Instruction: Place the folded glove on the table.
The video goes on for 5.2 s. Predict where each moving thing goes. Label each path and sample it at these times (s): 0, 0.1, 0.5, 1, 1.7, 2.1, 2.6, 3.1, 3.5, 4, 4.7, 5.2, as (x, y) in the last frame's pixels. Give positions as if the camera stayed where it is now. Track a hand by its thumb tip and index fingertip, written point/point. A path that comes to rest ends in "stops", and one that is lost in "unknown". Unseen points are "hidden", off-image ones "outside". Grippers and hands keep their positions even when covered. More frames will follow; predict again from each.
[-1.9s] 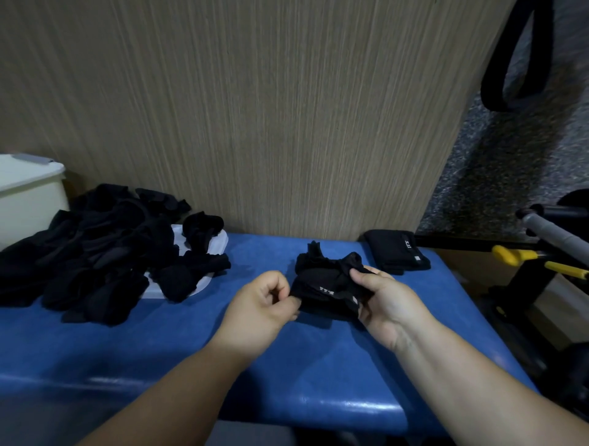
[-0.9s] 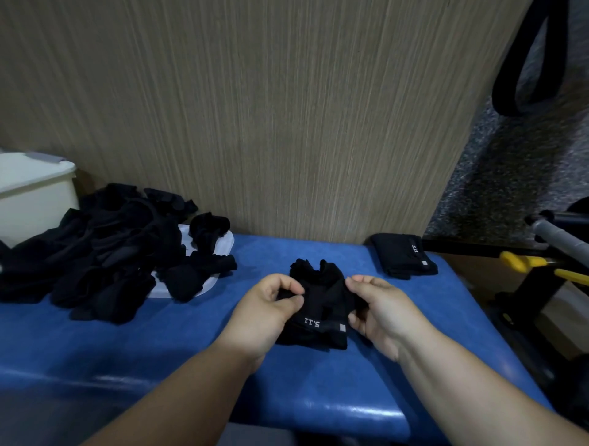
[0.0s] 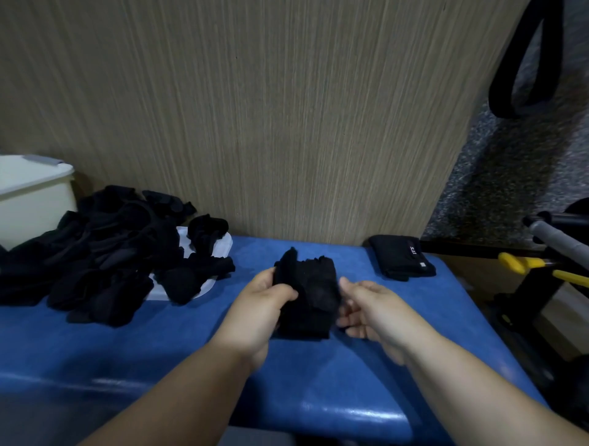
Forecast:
black fingerless glove: (306, 296) (310, 298) (322, 306) (324, 321) (320, 325) (331, 322) (349, 330) (425, 337) (437, 336) (442, 324) stops
left hand: (291, 295)/(305, 275) (292, 297)/(308, 277) (316, 284)/(321, 280) (298, 299)/(280, 265) (301, 304)/(308, 288) (314, 309)/(323, 303) (335, 326)/(342, 312) (409, 329)/(412, 307) (429, 334)/(424, 301) (431, 339)/(424, 305) (259, 296)/(250, 283) (178, 289)/(169, 270)
right hand: (336, 278)/(339, 296) (329, 280)/(323, 302) (334, 292)/(328, 281) (334, 300)/(336, 261) (321, 321)/(312, 293) (341, 298)/(348, 276) (356, 307)/(350, 280) (433, 321)/(428, 294) (437, 316)/(431, 285) (438, 329)/(439, 299) (316, 295)/(308, 289) (212, 270)/(224, 249)

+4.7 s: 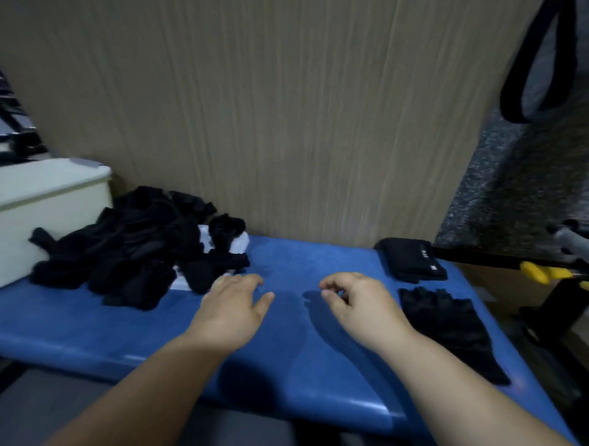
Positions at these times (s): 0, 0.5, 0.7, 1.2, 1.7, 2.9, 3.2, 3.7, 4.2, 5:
black fingerless glove: (210, 269) (214, 267) (210, 270) (258, 293) (326, 304) (338, 290) (336, 295) (337, 306) (322, 299) (327, 300)
left hand: (271, 289)/(263, 277) (198, 279)/(190, 262) (197, 276)/(191, 255) (236, 276)/(235, 284) (309, 298)/(298, 284) (312, 304)/(314, 284) (324, 305)/(322, 281) (327, 309)/(314, 312) (300, 286)/(288, 295) (307, 286)/(297, 292)
right hand: (324, 290)/(317, 285) (229, 264)/(241, 245) (218, 261)/(225, 256) (262, 280)/(278, 279) (334, 307)/(344, 295) (348, 309)/(359, 306) (348, 299)/(356, 293) (344, 290)/(359, 292) (325, 313)/(345, 301) (341, 301)/(353, 297)

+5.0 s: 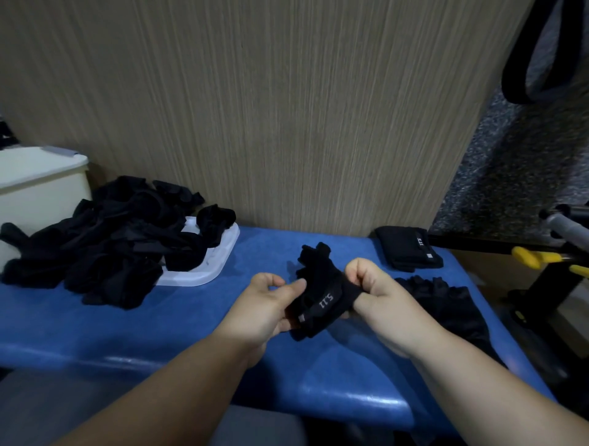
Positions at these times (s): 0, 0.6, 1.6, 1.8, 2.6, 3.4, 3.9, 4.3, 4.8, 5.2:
black fingerless glove: (451, 313) (451, 313) (451, 313) (451, 313) (451, 313) (451, 313) (451, 313) (451, 313) (447, 324) (444, 324)
black fingerless glove: (322, 292) (324, 291) (312, 303) (317, 300) (331, 312) (324, 312) (334, 313) (387, 321) stops
left hand: (301, 279)/(290, 285) (305, 284)/(287, 278) (297, 294)/(307, 285) (303, 286)/(317, 278) (311, 286)/(303, 259) (329, 323)/(323, 278) (331, 323)/(333, 289) (338, 323)/(342, 291) (372, 328)/(372, 295) (385, 335)/(383, 300)
right hand: (337, 293)/(350, 289) (336, 289)/(326, 282) (337, 281)/(346, 294) (335, 275)/(347, 290) (342, 298)/(369, 259) (341, 311)/(328, 281) (351, 308)/(337, 288) (353, 318)/(340, 293) (466, 290)/(494, 309) (444, 306)/(461, 313)

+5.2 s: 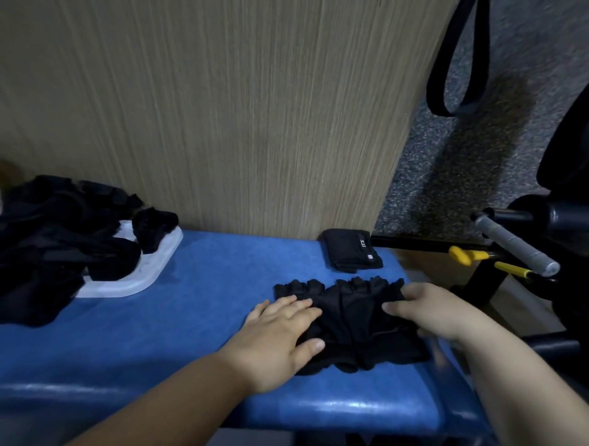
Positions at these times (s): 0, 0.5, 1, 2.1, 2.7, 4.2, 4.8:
black fingerless glove: (379, 322) (323, 318) (320, 319) (311, 323) (312, 322) (290, 308) (292, 318)
black fingerless glove: (322, 325) (296, 332) (287, 330) hidden hidden (288, 311) (291, 320)
left hand: (321, 337)/(322, 302) (293, 297)/(292, 318) (300, 291)/(274, 312) (293, 325)/(306, 292) (263, 328)/(281, 291) (264, 291)/(240, 253) (283, 321)/(280, 283)
right hand: (378, 305)/(394, 311) (343, 281)/(338, 272) (328, 301)/(338, 290) (314, 317)/(303, 287) (338, 308)/(325, 289) (303, 298)/(310, 283) (307, 307)/(283, 283)

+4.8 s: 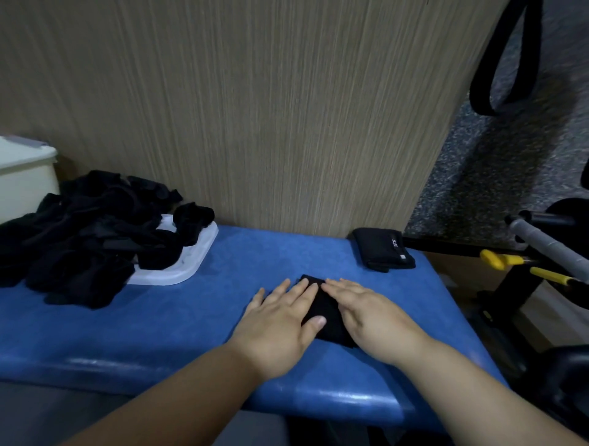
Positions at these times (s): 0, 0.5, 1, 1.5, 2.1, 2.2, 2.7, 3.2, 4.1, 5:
black fingerless glove: (328, 313) (311, 313) (300, 297) (320, 258) (334, 245) (339, 247) (346, 244) stops
black fingerless glove: (328, 315) (309, 313) (297, 297) (318, 258) (332, 245) (337, 247) (345, 244) stops
black fingerless glove: (156, 250) (156, 250) (156, 250) (156, 250) (156, 250) (156, 250) (156, 250) (156, 250) (156, 250) (221, 268)
left hand: (320, 315)/(315, 278) (282, 286)/(266, 285) (293, 282)/(271, 277) (316, 246)/(314, 250) (322, 234)/(312, 211) (323, 238)/(333, 218) (353, 238)/(348, 226) (353, 241)/(347, 228) (149, 264)/(143, 255) (198, 267)/(203, 244)
right hand: (342, 303)/(318, 279) (321, 312)/(334, 299) (310, 324)/(311, 282) (339, 269)/(335, 242) (353, 255)/(351, 231) (355, 254)/(352, 231) (370, 248)/(372, 233) (370, 248)/(370, 233) (211, 268)/(202, 255) (215, 255)/(212, 263)

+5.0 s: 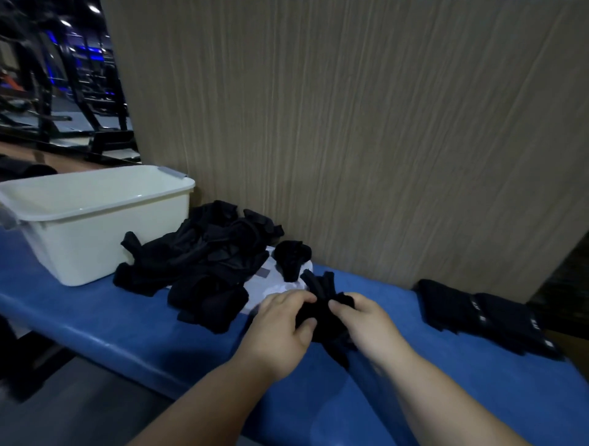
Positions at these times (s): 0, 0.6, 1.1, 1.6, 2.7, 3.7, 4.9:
black fingerless glove: (324, 313) (389, 355) (388, 360) (382, 366) (388, 345) (402, 344) (408, 384)
left hand: (315, 313)/(319, 289) (383, 367)/(380, 359) (387, 360)/(378, 360) (367, 361)/(363, 360) (376, 350)/(365, 349) (404, 345)/(391, 372) (398, 363)/(389, 331)
right hand: (328, 301)/(325, 310) (420, 355)/(404, 357) (416, 381)/(407, 352) (395, 386)/(419, 381) (415, 392)/(401, 350) (451, 365)/(456, 364) (435, 359)/(446, 321)

